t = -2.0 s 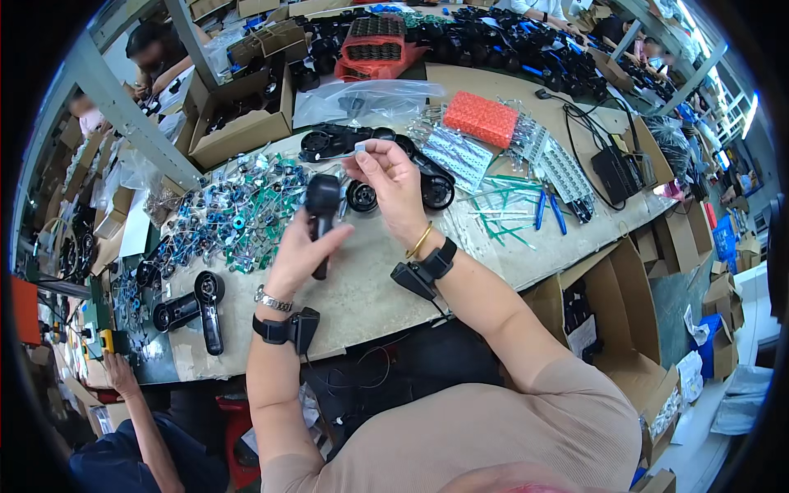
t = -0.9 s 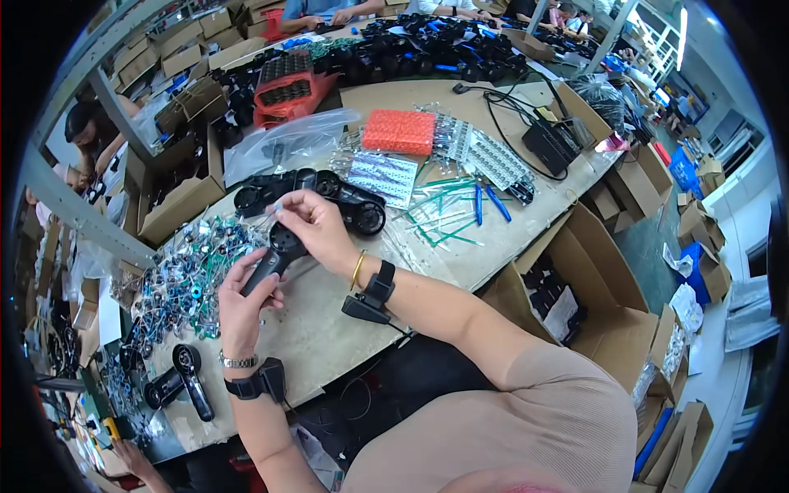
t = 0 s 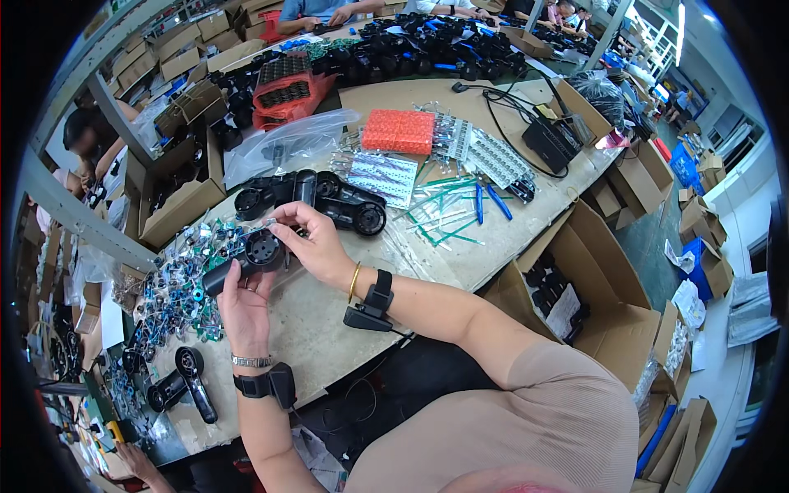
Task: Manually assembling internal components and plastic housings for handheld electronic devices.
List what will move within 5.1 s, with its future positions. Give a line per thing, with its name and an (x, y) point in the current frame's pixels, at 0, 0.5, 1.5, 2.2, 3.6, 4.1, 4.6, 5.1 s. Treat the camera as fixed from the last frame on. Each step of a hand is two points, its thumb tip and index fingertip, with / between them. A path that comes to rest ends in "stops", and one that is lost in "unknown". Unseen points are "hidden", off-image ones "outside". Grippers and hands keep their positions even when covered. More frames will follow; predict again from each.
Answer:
black plastic fan housing: (242, 263) (233, 257) (221, 259) stops
small wired component: (268, 223) (268, 228) (267, 239) (261, 249) hidden (255, 264) (257, 265) (255, 282)
left hand: (236, 264)/(239, 255) (228, 265)/(231, 256) (224, 261)/(224, 258) (233, 262)/(223, 259) (228, 264)/(221, 264) (232, 264)/(219, 257) stops
right hand: (274, 227)/(272, 217) (272, 232)/(270, 222) (278, 239)/(274, 230) (276, 249)/(269, 242) (267, 268)/(259, 262) (271, 265)/(260, 260) (271, 262)/(259, 259) (273, 279)/(259, 279)

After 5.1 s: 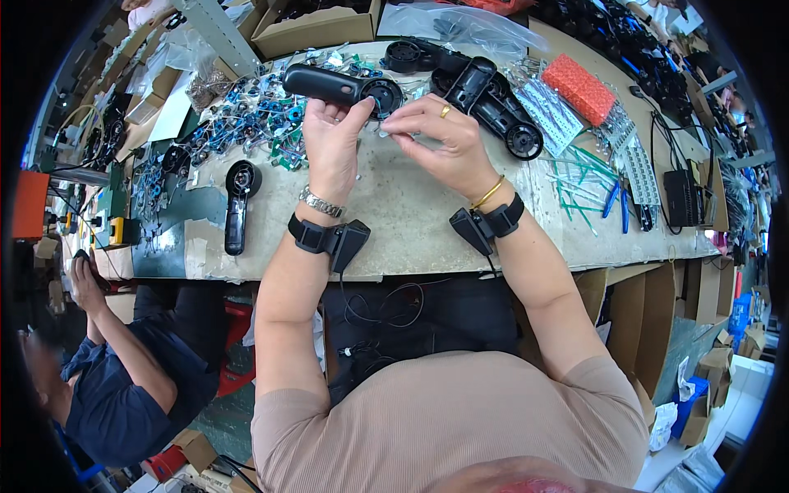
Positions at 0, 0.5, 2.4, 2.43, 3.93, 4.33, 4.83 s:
black plastic fan housing: (341, 89) (338, 89) (350, 85) (352, 85) (361, 100) (353, 126) (344, 149)
small wired component: (382, 129) (381, 130) (413, 98) (412, 100) (424, 95) (420, 120) (382, 117)
left hand: (371, 100)/(349, 84) (365, 105)/(345, 87) (381, 106)/(358, 81) (383, 106)/(360, 81) (361, 119)/(365, 91) (349, 107)/(388, 107) (352, 130)/(353, 133)
right hand: (402, 137)/(390, 128) (398, 140)/(388, 128) (409, 112)/(412, 99) (410, 110)/(412, 99) (435, 87)/(429, 76) (426, 103)/(414, 83) (430, 96)/(410, 86)

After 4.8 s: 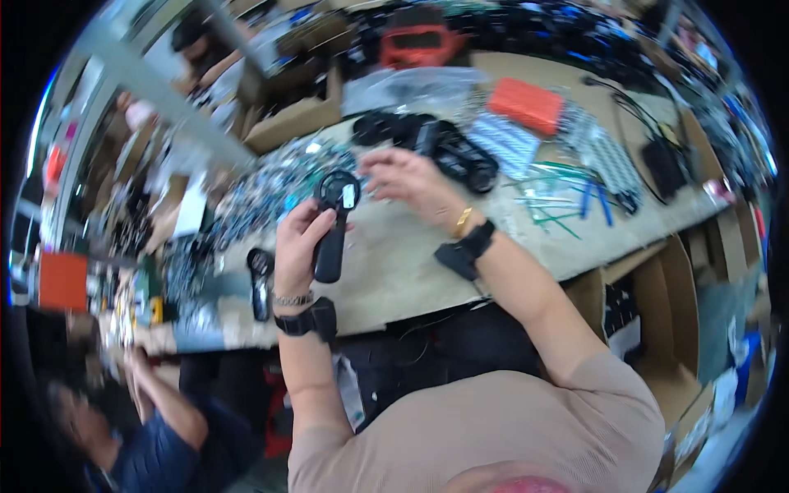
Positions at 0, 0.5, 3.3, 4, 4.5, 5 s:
black plastic fan housing: (333, 226) (205, 306) (230, 294) stops
small wired component: (349, 195) (197, 285) hidden hidden hidden hidden
left hand: (328, 211)/(330, 213) (199, 295)/(203, 296) unknown
right hand: (378, 168)/(364, 163) (377, 169)/(362, 170) (663, 182)/(646, 73) (404, 131)/(398, 129) (390, 156)/(384, 154) (387, 169)/(380, 161)

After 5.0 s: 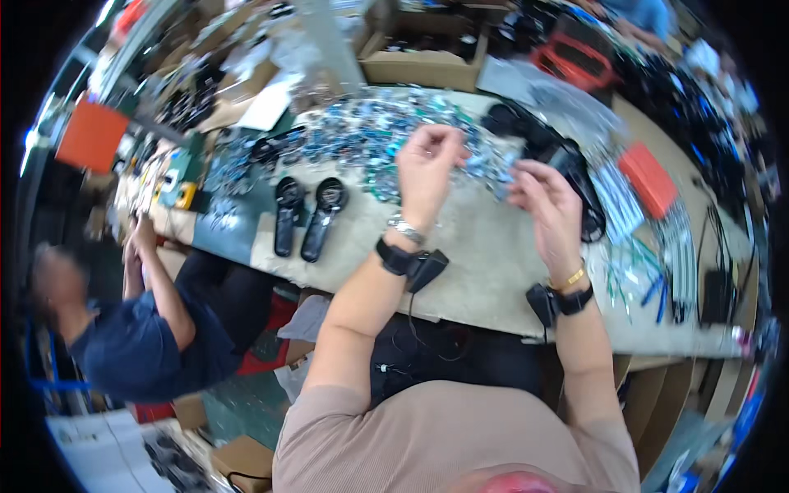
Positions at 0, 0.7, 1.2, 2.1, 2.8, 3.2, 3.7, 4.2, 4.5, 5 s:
black plastic fan housing: (555, 164) (555, 164) (555, 164) (544, 190) (504, 212) (525, 193) (485, 157) (474, 150) stops
small wired component: (466, 153) (508, 177) (530, 176) (571, 164) (555, 163) (568, 161) (559, 165) (523, 179) (526, 179) (515, 187)
left hand: (462, 137)/(463, 138) (485, 160)/(493, 160) (505, 188)/(505, 176) (508, 183)/(513, 177) (514, 195)/(521, 197) (519, 192)/(533, 199) (487, 160)/(497, 159) (475, 152)/(483, 150) (483, 162)/(485, 152) (486, 172)/(482, 151)
right hand: (529, 177)/(523, 164) (526, 184)/(521, 170) (546, 177)/(541, 165) (576, 168)/(581, 159) (561, 167)/(562, 157) (569, 166)/(568, 159) (560, 175)/(565, 163) (530, 191)/(533, 178) (530, 190)/(534, 176) (519, 197)/(521, 186)

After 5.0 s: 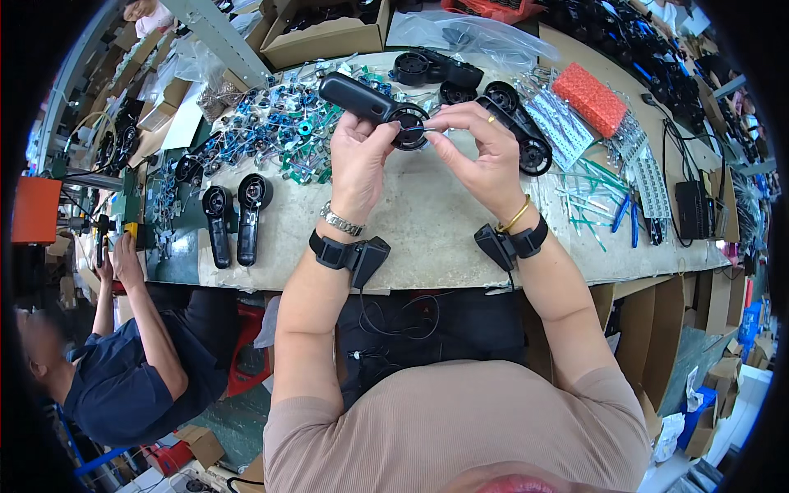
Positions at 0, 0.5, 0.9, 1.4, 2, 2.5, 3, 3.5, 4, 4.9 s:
black plastic fan housing: (374, 106) (372, 107) (369, 108) (378, 101) (398, 103) (432, 164) (420, 153) (444, 130) (440, 135) (424, 152)
small wired component: (427, 129) (432, 121) (423, 126) (434, 117) (427, 136) (428, 126) (429, 117) (458, 99) (452, 108) (428, 129)
left hand: (395, 123)/(386, 104) (397, 126)/(377, 101) (397, 126)/(373, 102) (408, 128)/(378, 90) (419, 139)/(398, 97) (426, 151)/(433, 136) (424, 137)/(423, 123) (325, 107)/(318, 100) (346, 134)/(337, 129) (425, 137)/(425, 120)
right hand: (434, 139)/(433, 126) (436, 134)/(437, 118) (431, 139)/(431, 124) (437, 127)/(437, 113) (435, 127)/(441, 113) (452, 116)/(443, 107) (446, 121)/(448, 103) (475, 102)/(482, 90) (468, 106)/(472, 94) (444, 122)/(443, 100)

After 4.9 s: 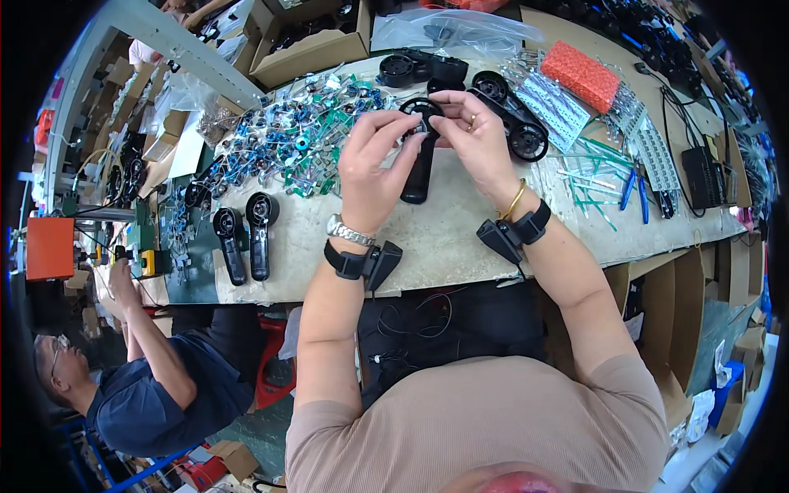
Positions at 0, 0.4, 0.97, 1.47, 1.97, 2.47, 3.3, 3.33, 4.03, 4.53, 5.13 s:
black plastic fan housing: (418, 150) (423, 153) (409, 161) (418, 149) (414, 156) (413, 159) (408, 165) (405, 168) (412, 160) (407, 156) (400, 149)
left hand: (415, 135)/(412, 119) (419, 130)/(416, 113) (406, 138)/(401, 113) (396, 123)/(392, 101) (412, 130)/(406, 115) (413, 132)/(404, 118) (399, 127)/(400, 116) (391, 134)/(391, 122) (391, 130)/(390, 115) (389, 129)/(384, 109) (384, 128)/(371, 101)
right hand: (435, 118)/(431, 97) (432, 120)/(427, 101) (420, 126)/(421, 105) (434, 113)/(431, 93) (428, 120)/(425, 101) (427, 121)/(422, 105) (422, 127)/(419, 110) (413, 134)/(410, 116) (413, 135)/(411, 110) (410, 127)/(413, 105) (411, 125)/(412, 105)

